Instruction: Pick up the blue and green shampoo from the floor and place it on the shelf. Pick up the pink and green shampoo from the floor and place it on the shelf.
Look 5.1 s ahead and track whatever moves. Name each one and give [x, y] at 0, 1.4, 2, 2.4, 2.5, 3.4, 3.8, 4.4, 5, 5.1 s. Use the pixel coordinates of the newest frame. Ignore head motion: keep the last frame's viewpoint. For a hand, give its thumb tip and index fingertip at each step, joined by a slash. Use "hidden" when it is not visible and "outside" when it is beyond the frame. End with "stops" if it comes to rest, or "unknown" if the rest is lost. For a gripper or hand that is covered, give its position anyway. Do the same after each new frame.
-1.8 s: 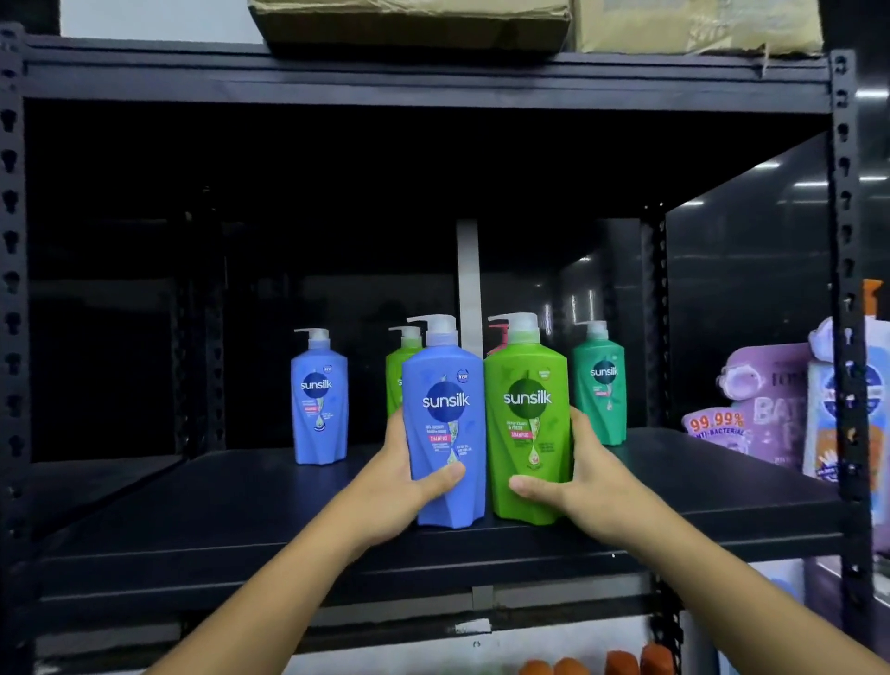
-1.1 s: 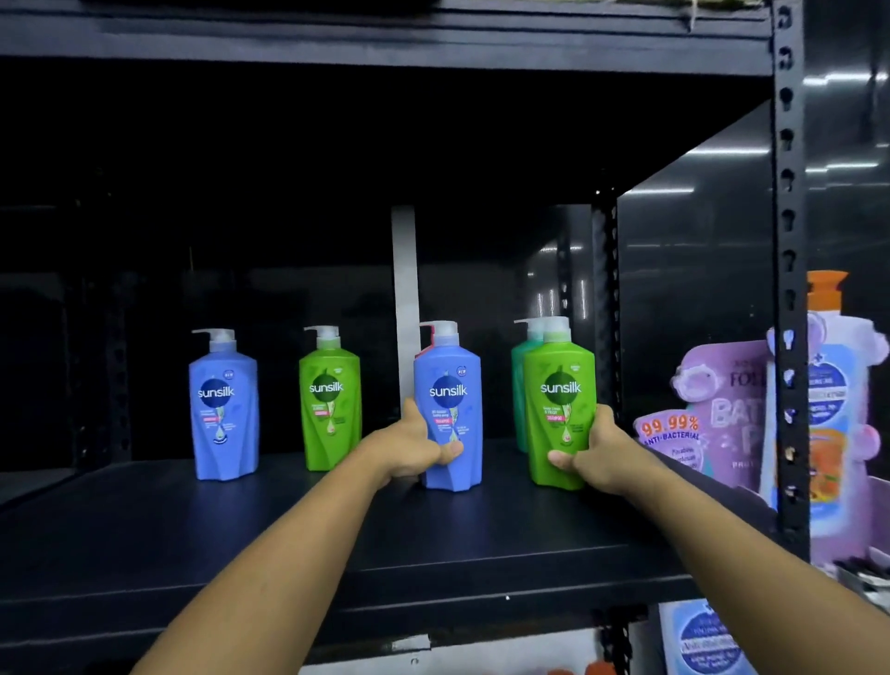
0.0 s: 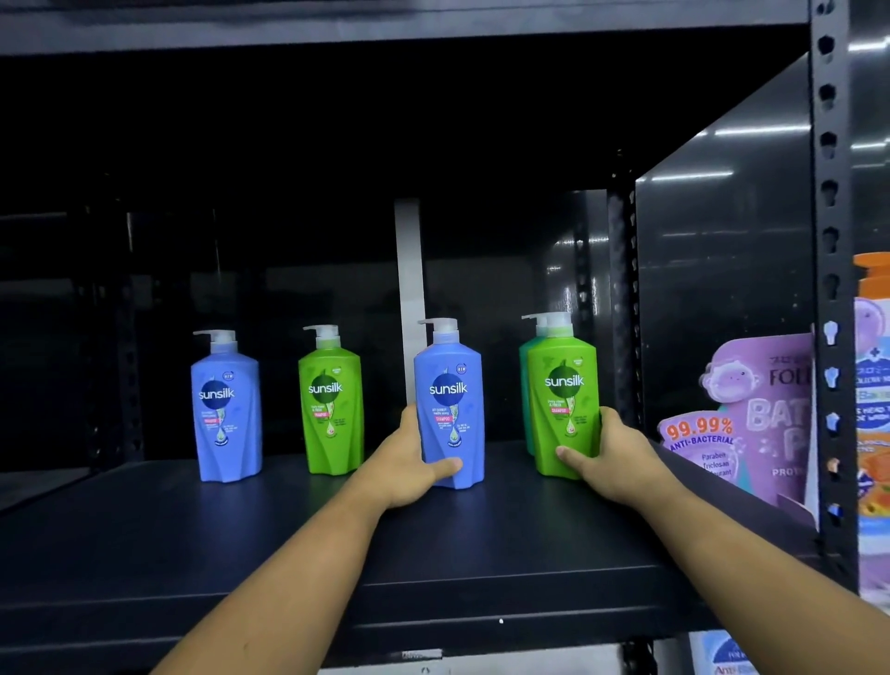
left hand: [456, 466]/[433, 405] [369, 609]/[376, 584] outside unknown
right hand: [559, 451]/[589, 424] [426, 611]/[415, 546] outside unknown

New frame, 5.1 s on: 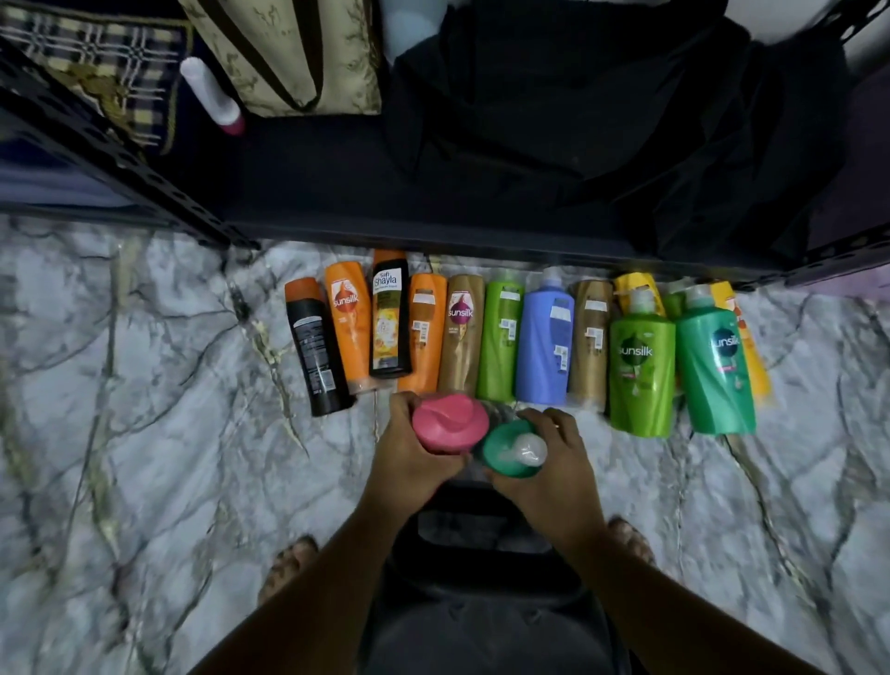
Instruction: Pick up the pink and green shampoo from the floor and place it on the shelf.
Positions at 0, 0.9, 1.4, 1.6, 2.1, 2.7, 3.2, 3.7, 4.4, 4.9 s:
pink Sunsilk pump shampoo bottle: [449, 423] [429, 463] hidden hidden hidden hidden hidden hidden hidden hidden
teal green Sunsilk pump shampoo bottle: [513, 448] [505, 469] hidden hidden hidden hidden hidden hidden hidden hidden
left hand: [472, 465]/[433, 405] [441, 508]/[440, 434] unknown
right hand: [485, 478]/[517, 414] [501, 514]/[509, 441] unknown

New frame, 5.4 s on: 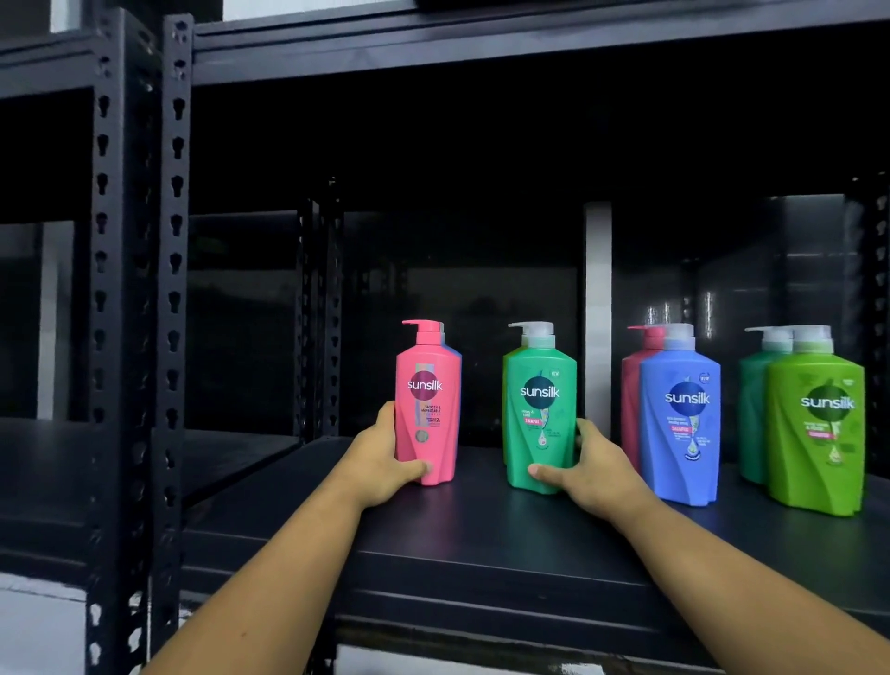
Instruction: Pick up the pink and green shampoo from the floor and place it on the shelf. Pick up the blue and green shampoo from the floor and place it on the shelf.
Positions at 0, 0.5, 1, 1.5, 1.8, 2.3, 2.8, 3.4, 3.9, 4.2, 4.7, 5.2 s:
left hand: [427, 469]/[413, 408] [426, 468]/[411, 409] [428, 468]/[396, 472] [454, 534]/[456, 510] [499, 674]/[509, 628] outside unknown
right hand: [530, 477]/[555, 433] [542, 480]/[556, 433] [500, 491]/[509, 491] [502, 531]/[491, 505] outside/[524, 615] unknown

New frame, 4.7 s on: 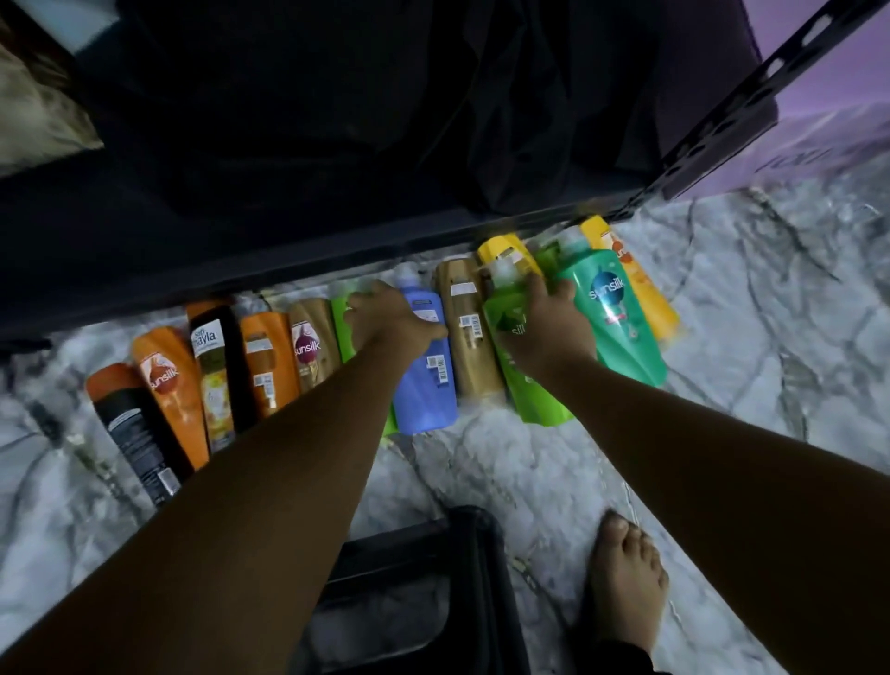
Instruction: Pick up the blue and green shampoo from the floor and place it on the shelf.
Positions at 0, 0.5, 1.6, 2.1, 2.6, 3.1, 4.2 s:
blue Sunsilk pump shampoo bottle: [421, 355] [442, 404] [466, 479] [382, 564] hidden hidden hidden
lime green Sunsilk pump shampoo bottle: [523, 351] [542, 416] [538, 499] [571, 552] hidden hidden hidden
left hand: [448, 329]/[379, 297] [473, 436]/[403, 358] [467, 523]/[466, 436] [440, 646]/[384, 496] unknown
right hand: [503, 332]/[531, 281] [534, 455]/[559, 381] [543, 554]/[533, 460] [568, 627]/[600, 463] unknown

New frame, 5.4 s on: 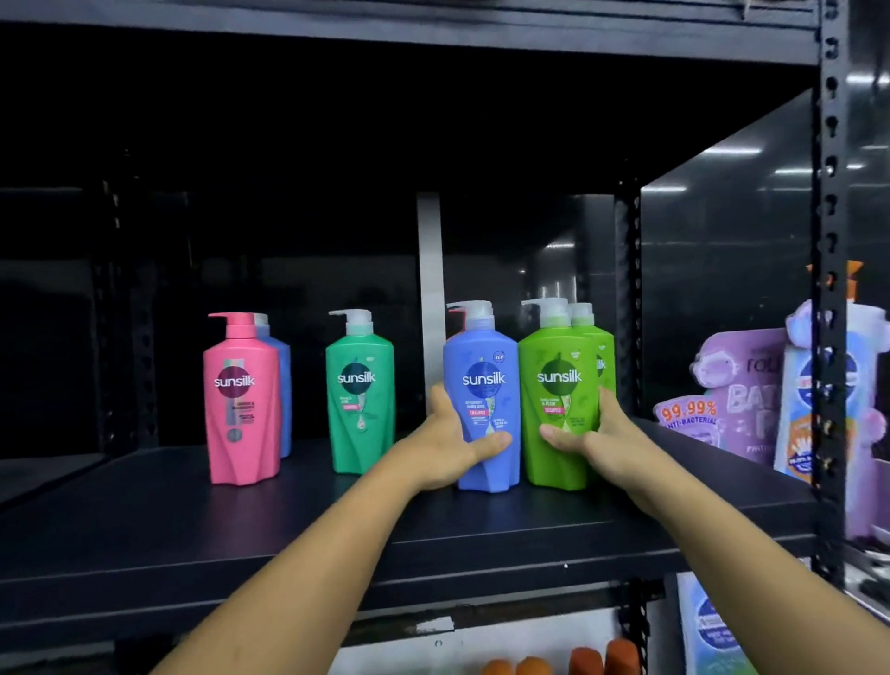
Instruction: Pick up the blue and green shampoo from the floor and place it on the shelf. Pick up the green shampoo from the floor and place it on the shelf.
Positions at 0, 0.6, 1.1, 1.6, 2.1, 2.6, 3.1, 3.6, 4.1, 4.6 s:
lime green Sunsilk pump shampoo bottle: [559, 402] [579, 393] [594, 391] [598, 392] [599, 385] [599, 385] [599, 385] hidden hidden hidden
left hand: [509, 436]/[462, 394] [499, 460]/[466, 388] [497, 462]/[476, 390] [494, 459]/[478, 389] [495, 465]/[474, 428] [472, 522]/[435, 529] outside unknown
right hand: [538, 433]/[562, 392] [573, 431]/[595, 400] [575, 432]/[616, 398] [593, 436]/[629, 400] [562, 449]/[559, 437] [549, 510]/[524, 498] outside unknown

